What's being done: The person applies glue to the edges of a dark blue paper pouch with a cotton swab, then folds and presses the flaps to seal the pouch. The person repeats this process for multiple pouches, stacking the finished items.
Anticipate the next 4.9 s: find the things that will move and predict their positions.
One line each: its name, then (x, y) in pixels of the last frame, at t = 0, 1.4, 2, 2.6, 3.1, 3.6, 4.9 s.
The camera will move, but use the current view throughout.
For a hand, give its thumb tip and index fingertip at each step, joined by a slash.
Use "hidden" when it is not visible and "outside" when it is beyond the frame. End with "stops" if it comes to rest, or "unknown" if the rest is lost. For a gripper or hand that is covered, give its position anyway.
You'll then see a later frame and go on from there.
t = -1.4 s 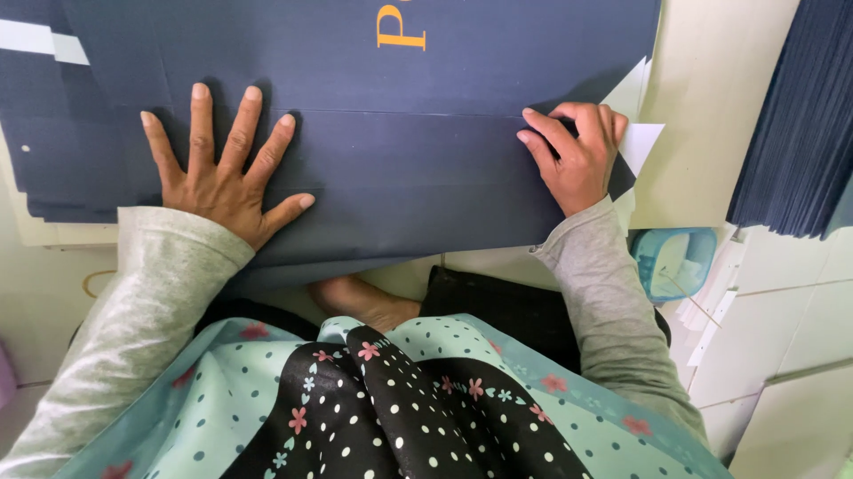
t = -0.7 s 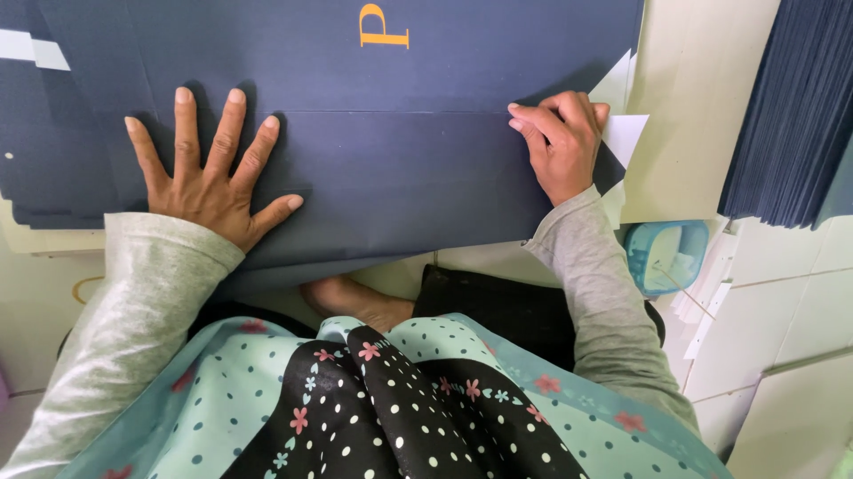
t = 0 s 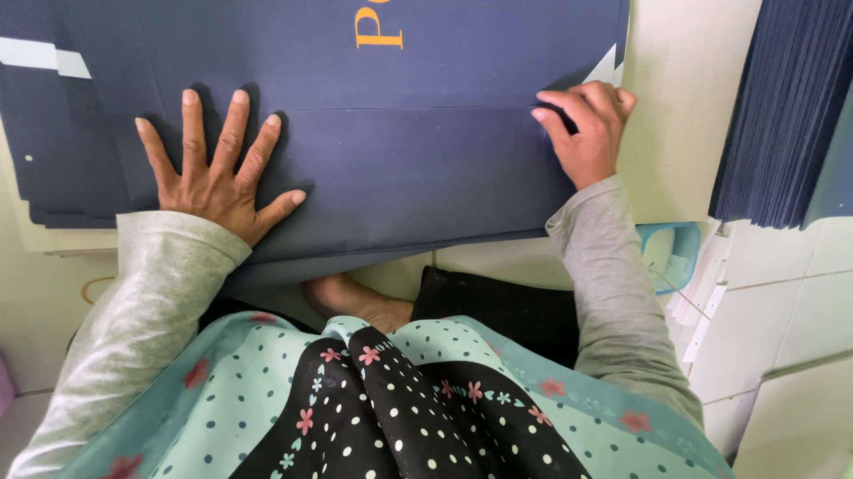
dark blue POLO paper pouch: (363, 113) (369, 97) (370, 101) (375, 109) (385, 116) (386, 115) (370, 98)
left hand: (306, 196)/(274, 114) (303, 189)/(274, 110) (303, 156)/(274, 77) (304, 154)/(279, 74) (291, 135)/(283, 72) (292, 139)/(276, 71) (307, 156)/(282, 75)
right hand: (531, 107)/(538, 98) (345, 170)/(350, 113) (352, 186)/(354, 134) (479, 214)/(500, 175) (286, 266)/(291, 207) (223, 273)/(208, 232) (554, 174)/(591, 162)

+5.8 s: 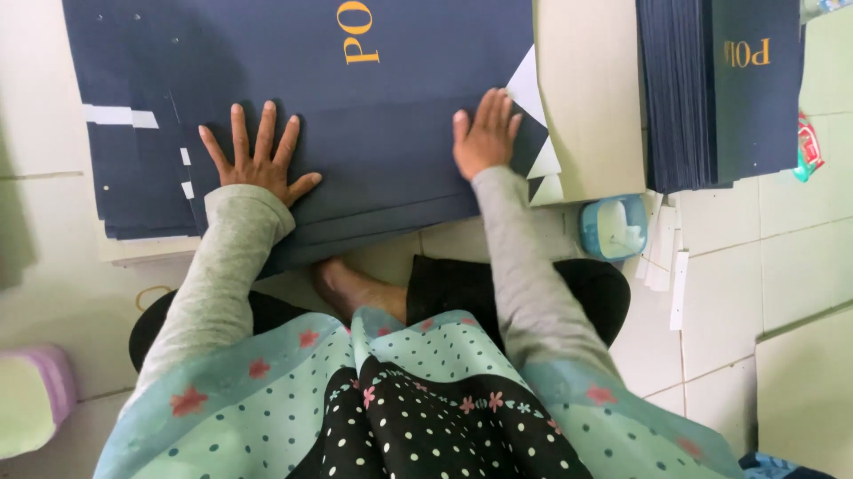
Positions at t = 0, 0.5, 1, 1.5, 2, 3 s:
dark blue POLO paper pouch: (357, 90) (360, 83) (378, 76) (370, 62) (360, 71) (365, 74)
left hand: (317, 173)/(292, 115) (318, 168)/(293, 110) (292, 145)/(264, 98) (305, 182)/(284, 136) (294, 141)/(278, 97) (301, 152)/(285, 110)
right hand: (465, 110)/(496, 87) (459, 98)/(492, 78) (467, 109)/(482, 80) (335, 167)/(328, 125) (283, 67)/(272, 25) outside

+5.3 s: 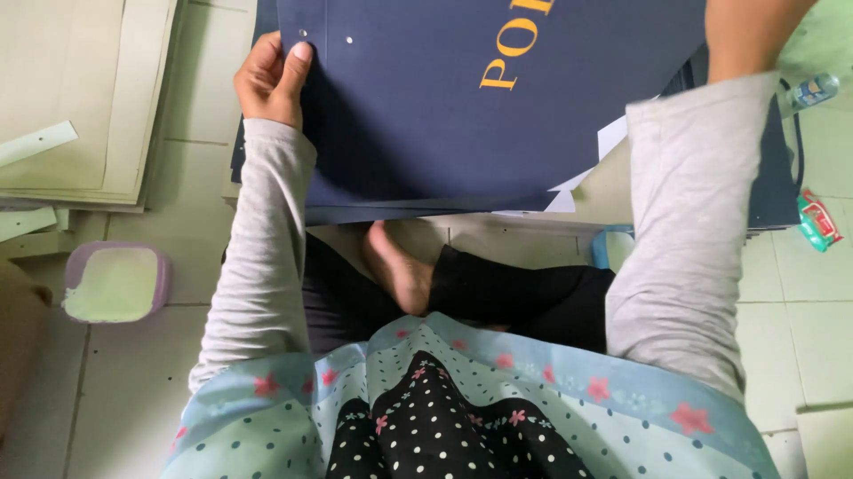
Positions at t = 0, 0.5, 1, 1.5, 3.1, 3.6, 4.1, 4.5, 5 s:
dark blue POLO paper pouch: (486, 80) (447, 111) (442, 114) (448, 105) (414, 39) (408, 60) (418, 102) (418, 115) (412, 118)
left hand: (308, 49)/(306, 39) (318, 125)/(303, 110) (322, 140)/(302, 126) (314, 109)/(304, 112) (354, 2)/outside (409, 144)/(405, 79) (373, 162)/(360, 129) (371, 167)/(359, 137) (370, 173)/(356, 142)
right hand: outside (563, 169)/(580, 166) (573, 162)/(585, 154) (607, 148)/(614, 141) unknown

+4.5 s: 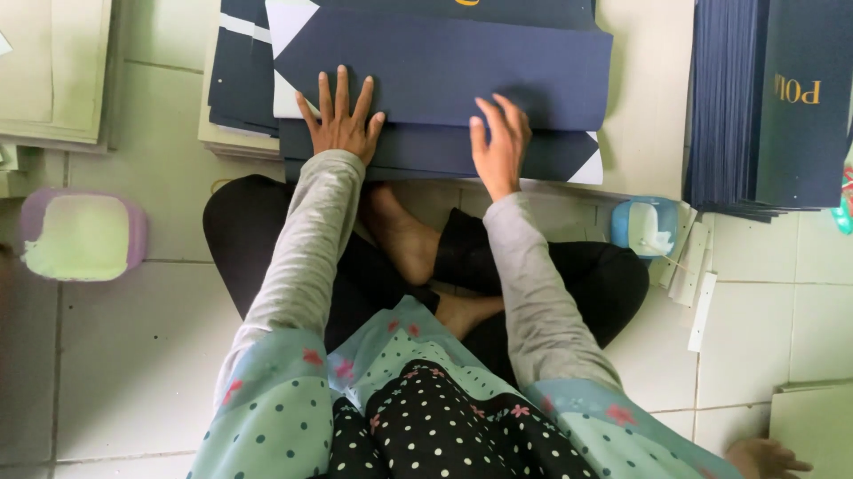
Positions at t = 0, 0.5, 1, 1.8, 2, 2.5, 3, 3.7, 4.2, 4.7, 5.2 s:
dark blue POLO paper pouch: (440, 56) (430, 60) (431, 63) (429, 60) (428, 61) (420, 53) (412, 41) (421, 38) (432, 35) (434, 55) (432, 65)
left hand: (380, 115)/(367, 79) (378, 122)/(362, 83) (378, 124)/(361, 84) (308, 112)/(261, 72) (310, 113)/(255, 73) (269, 111)/(255, 109) (258, 111)/(252, 111) (258, 107)/(251, 99) (297, 109)/(272, 68) (428, 122)/(425, 84) (427, 121)/(425, 84)
right hand: (478, 122)/(482, 99) (429, 122)/(440, 88) (471, 125)/(489, 93) (546, 132)/(557, 105) (475, 118)/(482, 87) (330, 115)/(328, 75) (290, 110)/(292, 69) (534, 121)/(552, 95) (434, 148)/(412, 130) (426, 180)/(414, 170) (439, 189)/(433, 181)

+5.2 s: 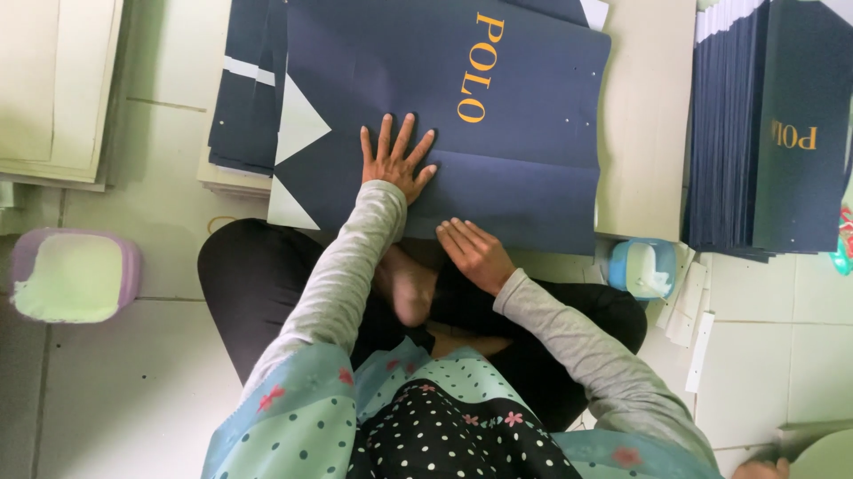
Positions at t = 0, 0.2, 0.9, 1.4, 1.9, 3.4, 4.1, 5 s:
dark blue POLO paper pouch: (440, 120) (436, 118) (446, 124) (458, 121) (463, 119) (440, 126) stops
left hand: (433, 170)/(431, 135) (432, 171)/(431, 135) (419, 170)/(426, 137) (427, 174)/(428, 144) (424, 175)/(426, 142) (421, 181)/(424, 146) (410, 179)/(405, 143) (430, 173)/(426, 130)
right hand: (446, 238)/(440, 230) (509, 241)/(500, 228) (419, 174)/(403, 142) (342, 34)/outside outside (591, 68)/(615, 49) (313, 3)/outside (542, 146)/(559, 126)

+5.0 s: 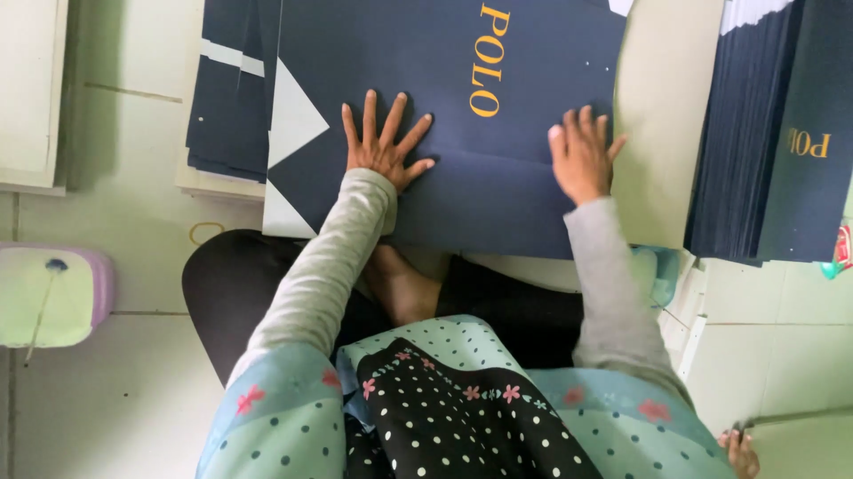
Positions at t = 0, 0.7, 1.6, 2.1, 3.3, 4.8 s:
dark blue POLO paper pouch: (443, 113) (439, 116) (450, 105) (447, 103) (453, 119) (437, 139)
left hand: (432, 163)/(428, 117) (435, 158)/(444, 125) (294, 101)/(278, 102) (276, 88)/(274, 94) (277, 162)/(250, 149) (340, 183)/(339, 126)
right hand: (550, 136)/(567, 115) (451, 242)/(446, 223) (606, 155)/(605, 154) (622, 157)/(623, 152) (448, 181)/(424, 165) (427, 201)/(408, 188)

